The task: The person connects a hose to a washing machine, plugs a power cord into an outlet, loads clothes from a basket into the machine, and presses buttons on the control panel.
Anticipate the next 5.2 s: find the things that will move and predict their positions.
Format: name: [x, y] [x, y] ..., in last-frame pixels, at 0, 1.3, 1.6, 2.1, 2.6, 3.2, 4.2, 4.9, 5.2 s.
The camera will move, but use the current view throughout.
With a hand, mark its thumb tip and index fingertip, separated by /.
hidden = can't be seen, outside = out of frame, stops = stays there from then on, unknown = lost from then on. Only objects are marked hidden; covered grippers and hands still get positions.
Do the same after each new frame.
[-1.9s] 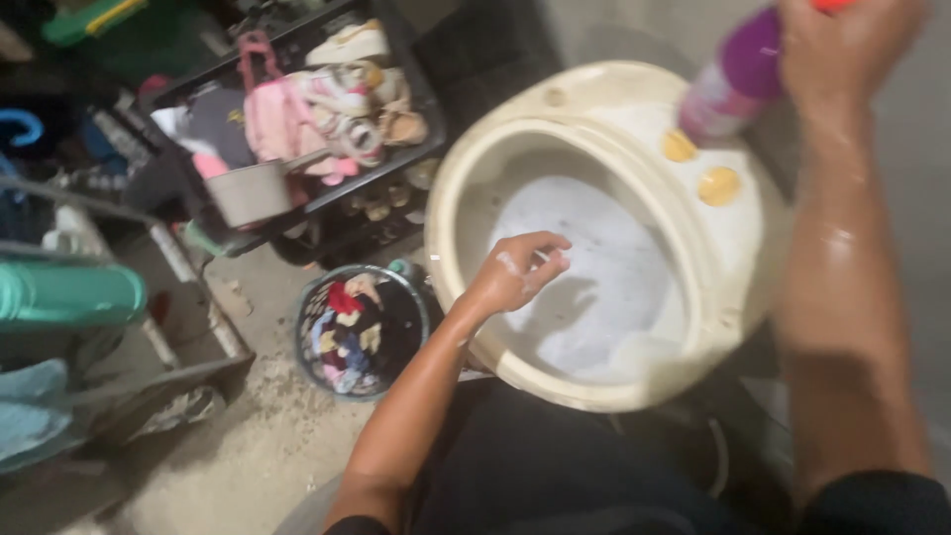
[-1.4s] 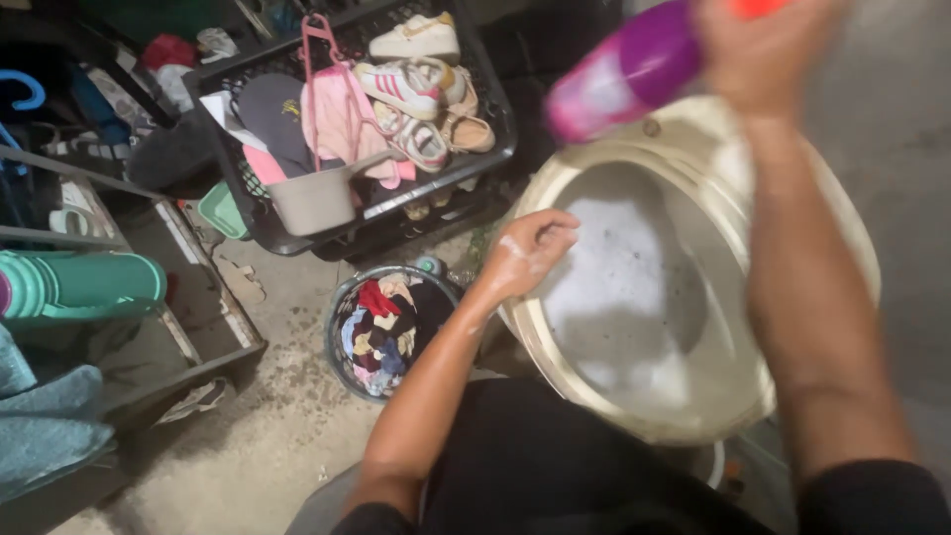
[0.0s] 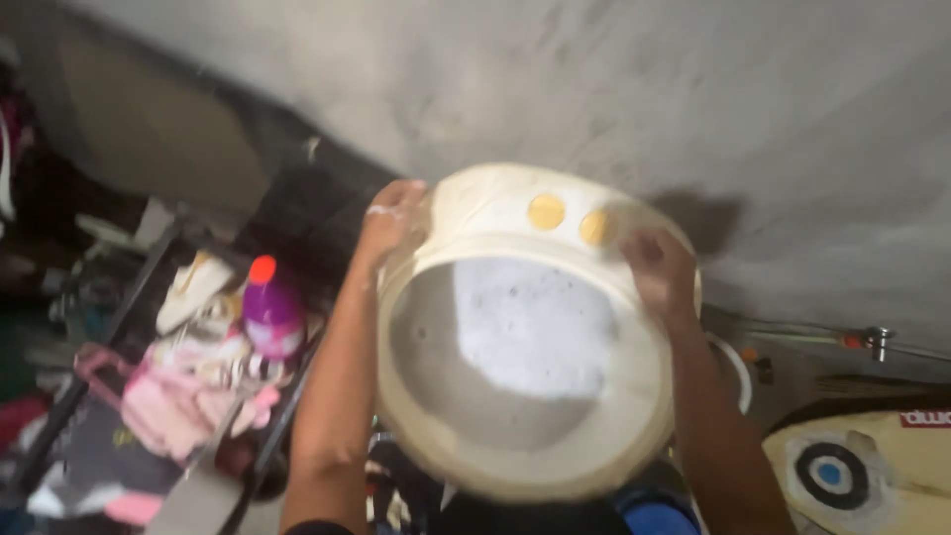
green and yellow hose: hidden [575, 149] [778, 160] [786, 343] outside outside outside outside outside
left hand: [417, 197]/[416, 193] [568, 157]/[560, 140] [766, 173]/[767, 148] outside outside outside outside outside outside
right hand: [618, 245]/[628, 237] [614, 246]/[623, 245] [538, 332]/[545, 271] [575, 414]/[578, 373] outside outside outside outside outside

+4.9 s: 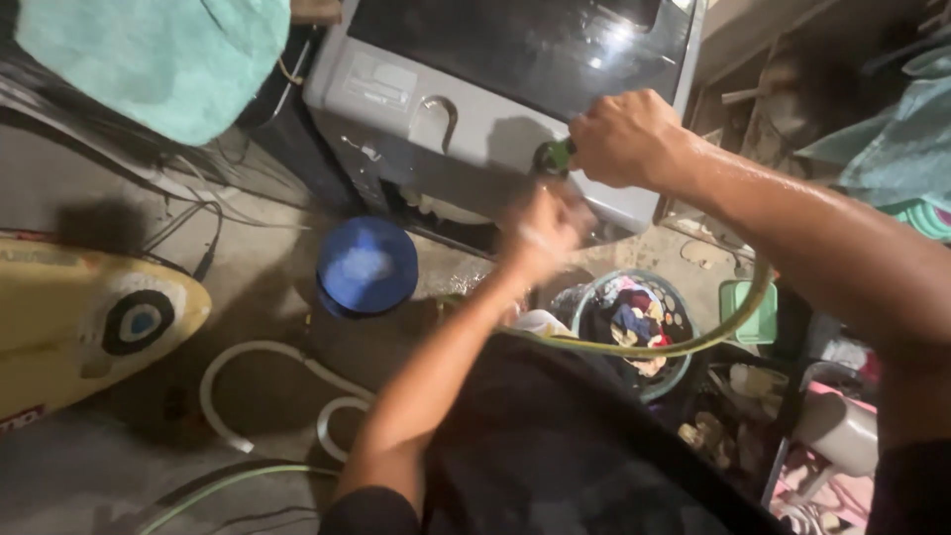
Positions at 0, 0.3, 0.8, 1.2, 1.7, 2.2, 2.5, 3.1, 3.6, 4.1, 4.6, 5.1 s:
green and yellow hose: [736, 315] [744, 300] [744, 293] [734, 290] [740, 278] [712, 280] [656, 292] [710, 201] [653, 187] [543, 122] [391, 143] [418, 80]
left hand: [595, 228]/[578, 201] [574, 169]/[567, 141] [584, 163]/[564, 147] [589, 164]/[577, 137] [579, 173]/[553, 156] [576, 183]/[553, 164] [578, 172]/[551, 151] [694, 280]/[679, 242] [683, 234]/[676, 221] [527, 135]/[519, 136] [509, 83]/[493, 83] [476, 121]/[449, 102]
right hand: [575, 161]/[589, 151] [610, 170]/[593, 148] [599, 138]/[602, 150] [601, 145]/[609, 157] [579, 137]/[609, 150] [590, 153]/[592, 162] [580, 145]/[586, 150] [627, 136]/[583, 122] [561, 149]/[569, 149] [598, 175]/[596, 171] [586, 170]/[582, 164] [555, 177]/[548, 162]

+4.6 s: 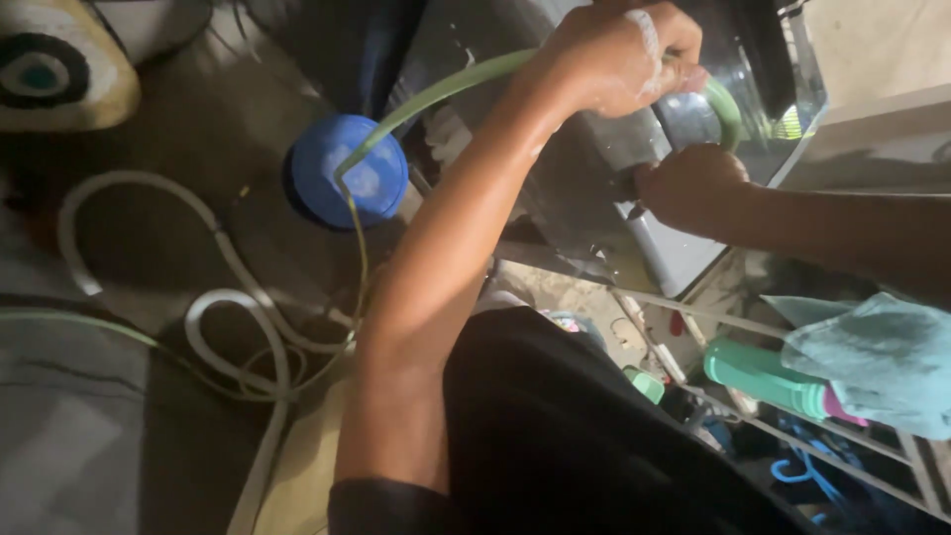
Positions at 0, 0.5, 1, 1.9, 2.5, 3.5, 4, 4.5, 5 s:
green and yellow hose: [513, 62] [615, 13] [582, 23] [579, 67] [581, 191] [705, 107] [533, 3] [693, 50] [659, 51]
left hand: [700, 80]/[674, 71] [647, 95]/[647, 58] [681, 181]/[661, 153] [657, 190]/[639, 171] [645, 187]/[635, 178] [722, 98]/[719, 81] [713, 60]/[697, 47] [661, 74]/[671, 17] [682, 212]/[681, 164]
right hand: [668, 208]/[662, 201] [674, 199]/[674, 180] [674, 92]/[684, 120] [708, 112]/[695, 148] [740, 167]/[714, 176] [678, 231]/[671, 214] [662, 189]/[665, 180] [582, 281]/[586, 255] [597, 303]/[600, 296]

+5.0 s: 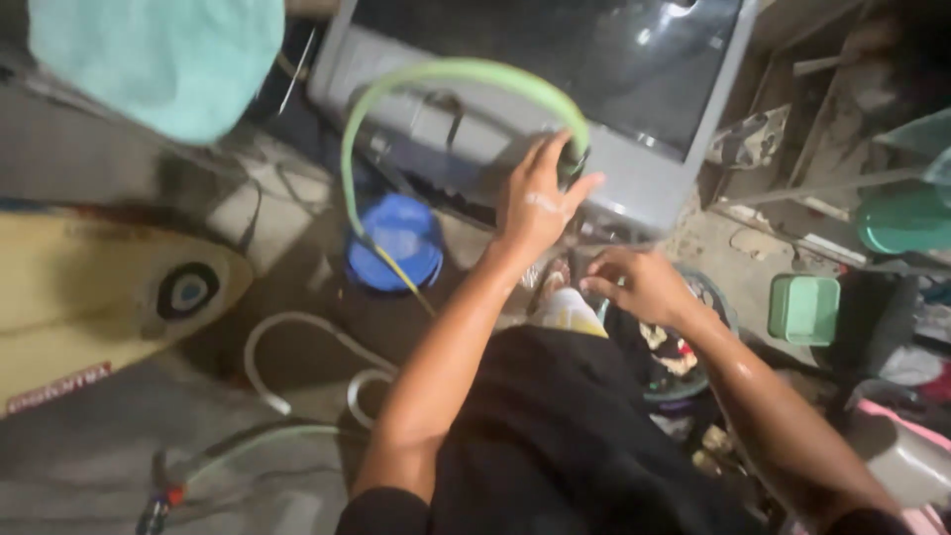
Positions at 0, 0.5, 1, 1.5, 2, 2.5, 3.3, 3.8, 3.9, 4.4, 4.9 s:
green and yellow hose: [468, 70] [466, 95] [514, 97] stops
dark glass washing machine lid: [572, 52] [572, 52] [572, 52] [572, 52] [572, 52] [572, 52] outside [586, 170] [607, 149] [663, 61] hidden
left hand: [598, 173]/[568, 133] [587, 117]/[573, 158] [590, 164]/[573, 161] [741, 90]/[729, 86] outside outside outside [543, 73]/[524, 69] [558, 54]/[536, 52] [753, 113]/[749, 120] [696, 241]/[691, 259]
right hand: [589, 282]/[594, 271] [600, 209]/[607, 202] [707, 177]/[709, 160] [758, 55]/[759, 22] outside outside outside outside outside [777, 40]/[753, 54] [707, 246]/[697, 257]

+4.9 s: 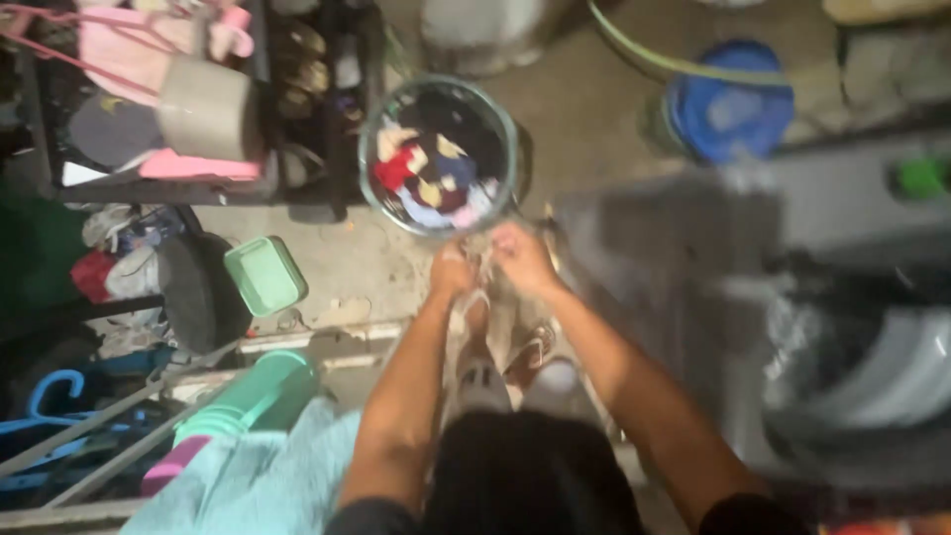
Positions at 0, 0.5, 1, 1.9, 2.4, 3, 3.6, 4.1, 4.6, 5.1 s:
round gray-green laundry basket: [440, 158] [439, 149] [455, 169] [494, 306] stops
bundle of red, maroon, cream and dark clothes: [431, 166] [431, 166] [431, 166] [483, 300] [489, 302] [487, 302] [487, 350] [520, 411] [593, 454] outside
left hand: [479, 250]/[466, 233] [452, 243]/[430, 234] [458, 276]/[445, 267] [507, 303]/[499, 302] [501, 308]/[463, 299] [489, 302]/[487, 302] [513, 354]/[497, 336] [535, 400]/[511, 368] [614, 496]/[589, 458] outside
right hand: [490, 241]/[492, 226] [478, 237]/[470, 223] [485, 257]/[484, 255] [521, 332]/[532, 300] [520, 308]/[520, 258] [512, 316]/[514, 278] [516, 364]/[522, 320] [542, 417]/[549, 365] [627, 504]/[646, 440] outside

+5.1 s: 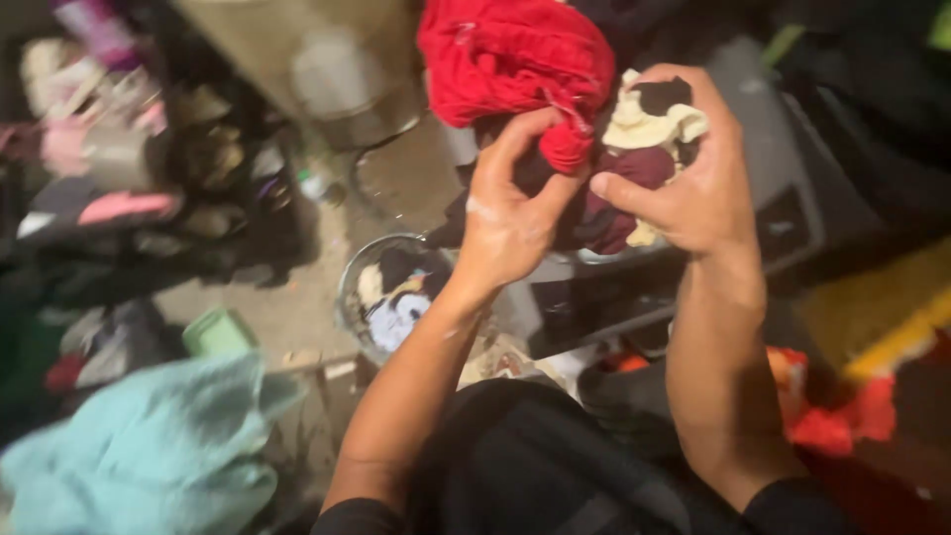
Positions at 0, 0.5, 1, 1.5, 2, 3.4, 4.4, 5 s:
bundle of red, maroon, cream and dark clothes: [572, 126] [653, 145] [663, 158] [616, 186] [612, 194] hidden hidden hidden
pale blue garment: [397, 321] [397, 321] [397, 321] [397, 321] [397, 321] [401, 322] [396, 351] [388, 369]
left hand: [582, 168]/[564, 119] [646, 168]/[648, 144] [649, 174]/[654, 149] [566, 190]/[570, 169] [568, 178]/[573, 158] [401, 347]/[397, 345] [377, 361]/[393, 356] [370, 374]/[377, 362]
right hand: [595, 182]/[639, 99] [664, 168]/[702, 126] [673, 171]/[704, 142] [646, 177]/[696, 134] [664, 177]/[660, 153] [416, 314]/[417, 301] [404, 306]/[402, 307] [416, 295]/[417, 285]

